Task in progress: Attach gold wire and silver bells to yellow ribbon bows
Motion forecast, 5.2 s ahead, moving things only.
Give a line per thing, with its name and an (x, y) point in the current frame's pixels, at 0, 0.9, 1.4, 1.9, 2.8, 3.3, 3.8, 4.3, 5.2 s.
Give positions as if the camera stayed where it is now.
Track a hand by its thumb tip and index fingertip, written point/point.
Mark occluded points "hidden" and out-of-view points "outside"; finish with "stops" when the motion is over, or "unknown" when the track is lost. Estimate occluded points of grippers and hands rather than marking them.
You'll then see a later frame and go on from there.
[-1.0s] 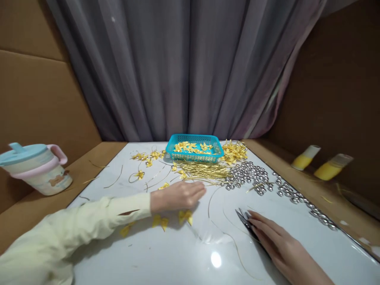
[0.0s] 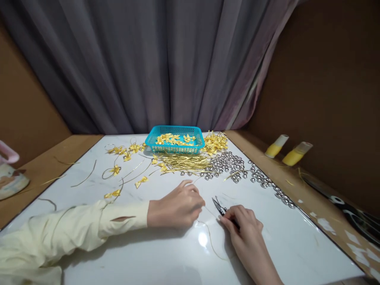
yellow ribbon bow: (161, 209) (161, 209) (161, 209) (161, 209) (161, 211) (166, 213) (176, 216) (176, 217) (173, 218)
thin gold wire: (210, 236) (204, 218) (208, 221) (197, 226) (182, 224) (180, 223) (183, 221) (184, 222) (181, 224)
left hand: (201, 207)/(200, 212) (201, 224)/(197, 225) (213, 232)/(209, 220) (193, 231)/(186, 244) (158, 205)/(156, 201) (167, 210)/(161, 213) (174, 213)/(173, 213) (174, 215)/(177, 216) (171, 214)/(173, 219)
right hand: (225, 215)/(225, 221) (208, 210)/(212, 221) (211, 213)/(215, 221) (205, 221)/(201, 223) (187, 221)/(186, 232) (183, 220)/(186, 240) (185, 218)/(190, 239) (184, 222)/(195, 250) (185, 227)/(185, 248)

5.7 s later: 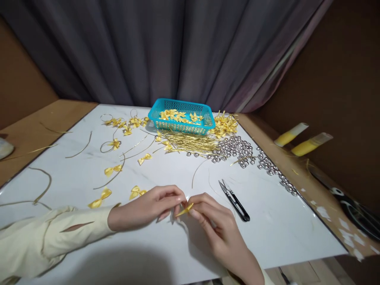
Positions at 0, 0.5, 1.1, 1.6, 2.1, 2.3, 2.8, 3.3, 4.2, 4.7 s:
yellow ribbon bow: (185, 210) (185, 198) (185, 206) (183, 199) (184, 198) (184, 198) (185, 196) (185, 197) stops
left hand: (187, 200)/(186, 210) (184, 195)/(180, 212) (188, 201)/(185, 221) (185, 193)/(181, 214) (185, 192)/(180, 213) (185, 193)/(179, 215) (184, 194)/(180, 214) (182, 197)/(181, 214) (182, 199)/(180, 218) (181, 201)/(178, 219)
right hand: (193, 212)/(181, 221) (191, 205)/(182, 217) (194, 202)/(199, 226) (187, 209)/(196, 237) (188, 210)/(198, 231) (188, 210)/(196, 230) (187, 207)/(195, 230) (187, 208)/(192, 231) (187, 209)/(194, 232) (187, 208)/(198, 232)

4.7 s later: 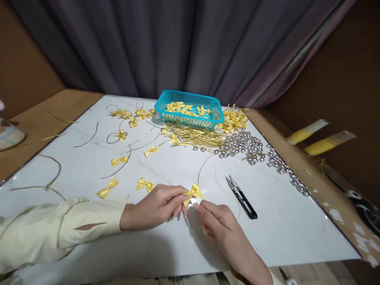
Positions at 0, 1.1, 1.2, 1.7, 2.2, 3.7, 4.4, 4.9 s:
left hand: (188, 195)/(184, 213) (190, 186)/(186, 200) (190, 188)/(187, 201) (190, 188)/(182, 204) (191, 189)/(183, 206) (189, 197)/(184, 213) (189, 193)/(182, 212) (187, 197)/(183, 214)
right hand: (194, 203)/(205, 227) (198, 199)/(191, 210) (198, 199)/(192, 209) (199, 204)/(196, 217) (200, 207)/(198, 222) (200, 210)/(197, 224) (201, 210)/(194, 221) (201, 210)/(193, 220)

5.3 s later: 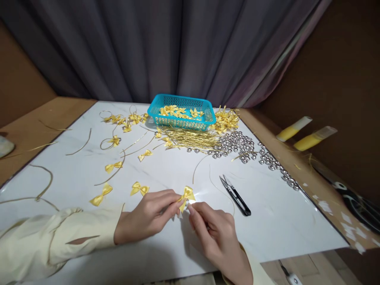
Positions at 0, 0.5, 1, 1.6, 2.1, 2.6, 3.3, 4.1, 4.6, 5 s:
left hand: (179, 202)/(181, 213) (183, 193)/(172, 211) (182, 190)/(175, 207) (180, 191)/(179, 204) (180, 192)/(179, 205) (183, 190)/(178, 205) (182, 194)/(181, 208) (178, 204)/(185, 210) (179, 208)/(188, 211) (178, 211)/(187, 212)
right hand: (193, 210)/(187, 221) (194, 209)/(188, 218) (188, 205)/(187, 221) (188, 204)/(181, 206) (187, 204)/(177, 216) (189, 206)/(185, 227) (188, 206)/(193, 232) (187, 208)/(193, 232) stops

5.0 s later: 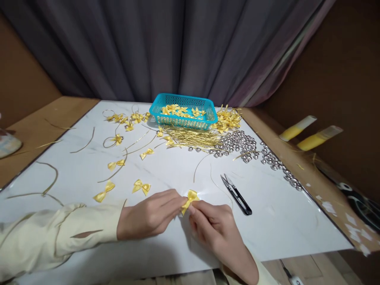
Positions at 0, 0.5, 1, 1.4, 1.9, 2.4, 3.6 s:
yellow ribbon bow: (189, 200) (195, 189) (191, 192) (191, 196) (191, 197) (191, 198) (190, 193)
thin gold wire: (190, 207) (193, 198) (191, 198) (190, 201) stops
left hand: (179, 208)/(188, 209) (179, 189)/(181, 191) (182, 195)/(192, 189) (181, 194)/(191, 196) (182, 195)/(191, 198) (183, 195)/(190, 200) (182, 191)/(188, 196)
right hand: (190, 207)/(195, 231) (198, 207)/(190, 212) (196, 209)/(188, 204) (196, 213)/(188, 216) (196, 214)/(188, 219) (193, 211)/(189, 223) (194, 211)/(190, 225)

